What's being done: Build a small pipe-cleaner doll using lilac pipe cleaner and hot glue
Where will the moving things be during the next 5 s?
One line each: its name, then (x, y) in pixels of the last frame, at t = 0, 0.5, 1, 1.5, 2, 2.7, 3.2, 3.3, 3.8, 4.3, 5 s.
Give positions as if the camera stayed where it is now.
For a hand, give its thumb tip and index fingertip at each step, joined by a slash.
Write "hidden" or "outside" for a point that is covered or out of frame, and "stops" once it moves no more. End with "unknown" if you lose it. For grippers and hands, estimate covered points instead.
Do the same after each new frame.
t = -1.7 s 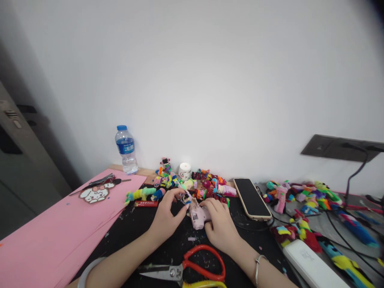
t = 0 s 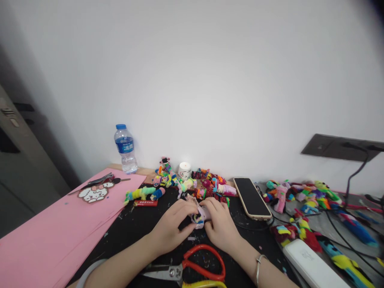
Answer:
small lilac and pink pipe-cleaner doll: (198, 218) (197, 217) (196, 214) (195, 214) (191, 207) (190, 205) (190, 206) (190, 206) (193, 210) (187, 202) (184, 197)
left hand: (193, 222)/(200, 217) (192, 218)/(199, 216) (191, 218)/(195, 211) (191, 219)/(195, 209) (189, 211)/(191, 201) (189, 210)/(191, 200) (189, 210)/(190, 199) (189, 210)/(191, 200) (192, 215)/(195, 208) (187, 206)/(188, 196) (184, 199)/(181, 191)

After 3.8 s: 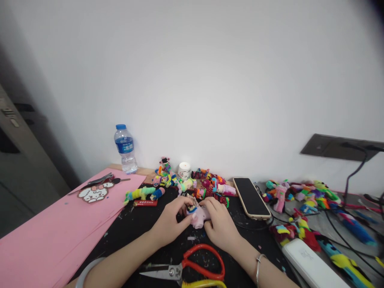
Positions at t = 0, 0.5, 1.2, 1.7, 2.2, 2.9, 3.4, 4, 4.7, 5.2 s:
small lilac and pink pipe-cleaner doll: (193, 210) (187, 201) (183, 197) (184, 198) (186, 199) (181, 194) stops
pale pink hot glue gun: (199, 217) (197, 214) (197, 213) (196, 212) (197, 211) (202, 205) (206, 207) (206, 207) (203, 208) (209, 205)
left hand: (191, 215)/(195, 207) (187, 206)/(187, 196) (184, 199)/(181, 191) (185, 200)/(182, 191) (185, 203)/(185, 193) (181, 198)/(183, 191) (183, 200)/(185, 193) stops
right hand: (212, 222)/(200, 208) (212, 223)/(200, 207) (208, 224)/(199, 205) (206, 221)/(200, 206) (206, 221)/(201, 209) (208, 211)/(204, 207) (209, 211)/(204, 207) (209, 213)/(203, 209) (207, 214)/(203, 212) (210, 210)/(205, 208)

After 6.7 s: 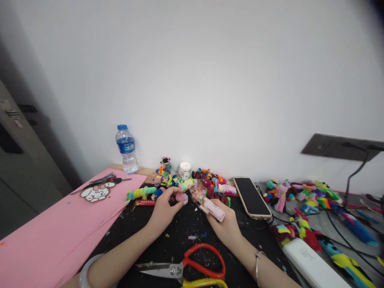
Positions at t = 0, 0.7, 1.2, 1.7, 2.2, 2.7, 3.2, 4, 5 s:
small lilac and pink pipe-cleaner doll: (182, 197) (182, 197) (182, 199) (182, 200) (182, 201) (183, 201) (188, 208) stops
left hand: (184, 200)/(183, 194) (185, 196)/(184, 192) (185, 203)/(186, 192) (186, 205)/(187, 194) (186, 205)/(186, 194) (188, 207)/(185, 198) (190, 206)/(192, 205) (190, 206)/(189, 206) (189, 206)/(190, 203)

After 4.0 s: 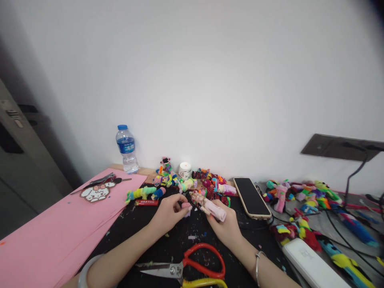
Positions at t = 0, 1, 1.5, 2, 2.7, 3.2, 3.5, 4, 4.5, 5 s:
small lilac and pink pipe-cleaner doll: (186, 208) (187, 206) (187, 206) (188, 205) (187, 206) (187, 205) (187, 205) (187, 205) (185, 204) (182, 201)
left hand: (190, 206)/(189, 206) (189, 206)/(190, 203) (189, 207)/(191, 201) (190, 210)/(190, 203) (188, 206)/(194, 202) (189, 206)/(193, 202) (186, 206)/(189, 192) (190, 211)/(189, 194) (191, 208)/(186, 203) (187, 205)/(185, 199)

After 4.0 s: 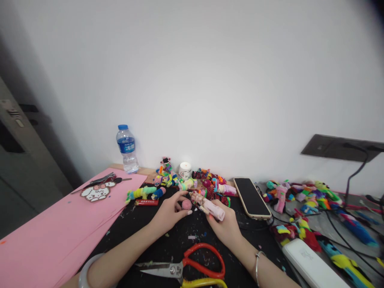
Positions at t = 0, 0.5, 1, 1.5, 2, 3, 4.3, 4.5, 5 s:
small lilac and pink pipe-cleaner doll: (187, 205) (185, 204) (182, 201) (182, 201) (184, 199) (184, 196) (184, 194) (183, 195) (185, 197)
left hand: (190, 211)/(189, 194) (190, 208)/(186, 203) (187, 204)/(185, 199) (187, 203)/(185, 197) (187, 203)/(184, 195) (186, 200)/(184, 190) (185, 195)/(181, 192) (186, 198)/(181, 192) (187, 203)/(182, 194)

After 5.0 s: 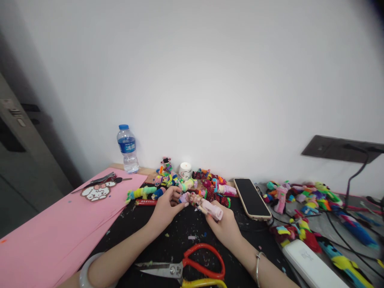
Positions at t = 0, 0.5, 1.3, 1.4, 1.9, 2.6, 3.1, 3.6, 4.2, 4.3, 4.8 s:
pale pink hot glue gun: (208, 206) (208, 206) (208, 207) (208, 207) (207, 207) (207, 207) (207, 207) (206, 207) (211, 201) stops
left hand: (187, 203)/(183, 194) (186, 202)/(183, 194) (185, 196)/(181, 192) (185, 196)/(181, 192) (185, 196)/(181, 192) (180, 192)/(177, 188) (181, 193)/(178, 188) (182, 194)/(178, 187) (185, 199)/(182, 189) (185, 200)/(183, 190) (186, 202)/(183, 194)
right hand: (210, 212)/(211, 218) (209, 212)/(211, 218) (209, 213)/(211, 218) (210, 213)/(211, 218) (209, 213)/(209, 216) (210, 213)/(209, 216) (210, 214)/(209, 216) (209, 213)/(207, 213) (209, 207)/(205, 205) (208, 206)/(204, 202) (206, 208)/(202, 198)

